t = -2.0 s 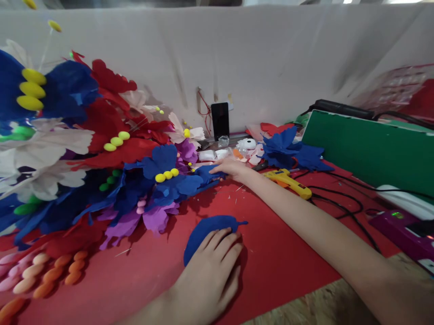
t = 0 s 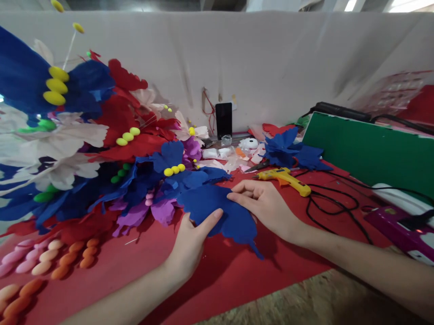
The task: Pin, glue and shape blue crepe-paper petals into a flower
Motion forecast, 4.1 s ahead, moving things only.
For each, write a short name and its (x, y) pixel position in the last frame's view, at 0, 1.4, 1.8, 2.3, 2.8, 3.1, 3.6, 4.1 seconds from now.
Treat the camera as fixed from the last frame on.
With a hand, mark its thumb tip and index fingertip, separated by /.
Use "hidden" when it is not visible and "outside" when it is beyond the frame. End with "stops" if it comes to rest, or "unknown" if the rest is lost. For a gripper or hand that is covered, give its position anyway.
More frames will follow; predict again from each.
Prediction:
blue crepe-paper petal: (220, 210) (229, 224) (227, 222) (229, 223) stops
red and yellow handled scissors: (259, 167) (259, 167) (259, 167) (259, 167) (259, 167) (259, 167) (266, 160) (285, 138)
blue crepe-paper flower: (281, 147) (287, 140) (267, 136) (257, 142) (270, 118) (261, 128) stops
left hand: (221, 209)/(223, 209) (231, 219)/(230, 219) (232, 220)/(231, 221) (231, 220)/(231, 221) (231, 221)/(231, 223) (233, 221)/(232, 226) stops
right hand: (227, 196)/(230, 203) (290, 148)/(298, 140) (278, 142)/(283, 125) (257, 142)/(262, 140) (271, 125)/(276, 125) (262, 125)/(265, 121) (272, 161)/(270, 157) (284, 140)/(286, 133)

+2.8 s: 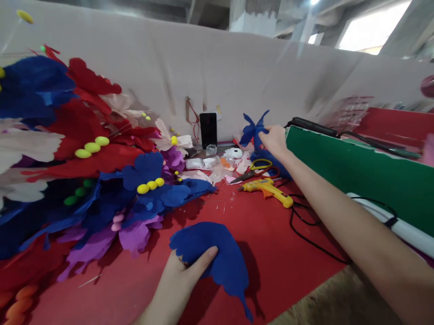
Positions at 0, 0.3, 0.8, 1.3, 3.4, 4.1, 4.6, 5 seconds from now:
blue crepe-paper petal: (213, 249) (214, 250) (213, 252) (213, 253) (141, 191) (164, 201) (156, 201) (168, 207)
red and yellow handled scissors: (254, 172) (254, 172) (249, 174) (270, 154) (204, 255) (209, 252) (212, 249) (242, 169)
blue crepe-paper flower: (254, 132) (245, 141) stops
left hand: (216, 247)/(215, 248) (217, 248)/(216, 253) (217, 248)/(217, 251) (217, 248)/(218, 252) (151, 192)/(149, 187) (168, 204)/(168, 200) (166, 206)/(163, 199) (176, 213)/(173, 200)
right hand: (254, 137)/(259, 137) (246, 137)/(248, 133) (256, 172)/(255, 168) (267, 152)/(268, 145) (222, 284)/(184, 282) (215, 256)/(222, 290) (217, 255)/(217, 271) (240, 175)/(247, 183)

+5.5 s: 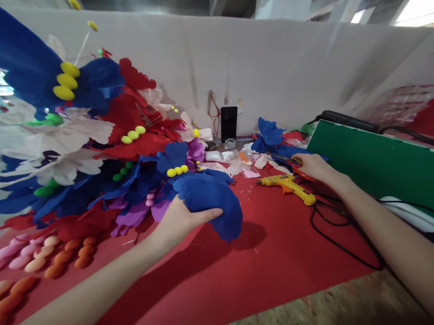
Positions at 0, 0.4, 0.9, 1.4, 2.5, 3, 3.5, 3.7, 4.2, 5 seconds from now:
blue crepe-paper petal: (212, 199) (215, 201) (224, 196) (255, 220) (254, 215) (239, 237) (234, 237) stops
blue crepe-paper petal: hidden hidden (222, 239) hidden (214, 220) (208, 209) (212, 220) stops
red and yellow handled scissors: (293, 162) (294, 167) (303, 173) stops
left hand: (223, 210)/(215, 194) (228, 225)/(222, 201) (227, 231)/(224, 214) (225, 241)/(231, 229) (206, 223)/(210, 220) (205, 230)/(223, 211) (203, 235)/(218, 235) (201, 235)/(218, 234) (199, 235)/(218, 231) (212, 233)/(217, 238)
right hand: (289, 165)/(290, 162) (285, 162)/(287, 159) (237, 192)/(239, 194) (258, 198)/(262, 198) (259, 225)/(257, 229) (235, 220)/(238, 220) (206, 199)/(208, 191) (207, 198)/(210, 190) (207, 198)/(210, 190) (240, 175)/(241, 169)

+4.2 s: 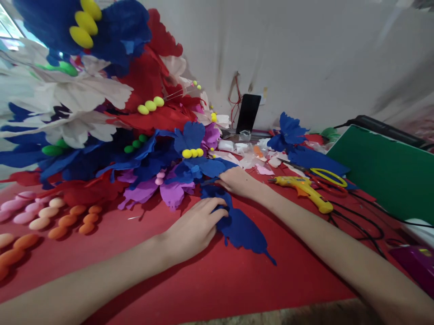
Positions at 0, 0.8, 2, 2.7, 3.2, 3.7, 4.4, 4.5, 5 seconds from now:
blue crepe-paper petal: (243, 231) (246, 229) (256, 264) (251, 266) (253, 269) (251, 268) (252, 269) (250, 269) (260, 289)
thin metal wire: hidden hidden (256, 236) (255, 240) (255, 236) (255, 235) (251, 238) (251, 238) (266, 238)
left hand: (207, 223)/(227, 221) (223, 223)/(227, 229) outside/(240, 298) (219, 278)/(237, 261) (213, 275)/(238, 271) (211, 276)/(236, 274) (212, 271)/(238, 261) (213, 272)/(238, 256) (218, 256)/(236, 267)
right hand: (216, 186)/(220, 180) (253, 168)/(254, 163) (279, 221)/(270, 223) (275, 226)/(268, 227) (271, 226)/(263, 227) (262, 228)/(258, 230) (255, 233)/(252, 236) (257, 233)/(254, 237) (275, 232)/(271, 236)

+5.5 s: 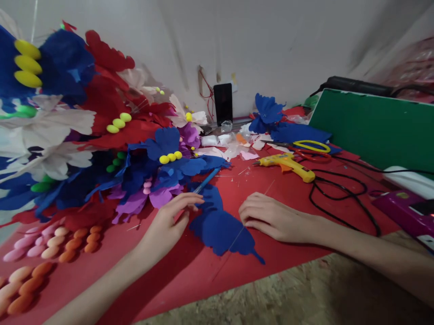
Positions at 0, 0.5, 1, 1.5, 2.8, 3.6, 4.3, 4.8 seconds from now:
red and yellow handled scissors: (304, 150) (304, 150) (304, 150) (300, 148) (268, 193) (266, 194) (285, 153) (284, 145)
thin metal wire: (243, 228) (237, 216) (238, 214) (239, 215) (249, 169) (248, 172) (219, 209) (203, 218)
left hand: (190, 209)/(205, 207) (231, 218)/(236, 227) (226, 221)/(232, 227) (230, 222)/(233, 231) (245, 177)/(244, 183) (244, 177)/(243, 188) (240, 185)/(232, 200) (214, 205)/(208, 215)
right hand: (245, 224)/(245, 227) (240, 213)/(239, 219) (246, 187)/(249, 190) (291, 144)/(292, 140) (275, 210)/(268, 216) (267, 207)/(268, 213) (271, 159)/(278, 165) (277, 137)/(277, 135)

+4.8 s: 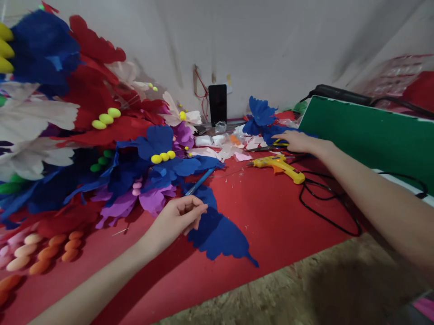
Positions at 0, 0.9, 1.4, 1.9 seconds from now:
blue crepe-paper petal: (220, 236) (222, 248) (227, 243) (230, 240)
thin metal wire: (197, 220) (195, 250) (227, 246) (228, 247)
left hand: (209, 206)/(202, 217) (214, 219)/(217, 219) (232, 255)/(225, 212) (238, 285)/(223, 213)
right hand: (269, 140)/(270, 138) (245, 252)/(231, 253) (250, 248)/(234, 249) (252, 247)/(235, 249)

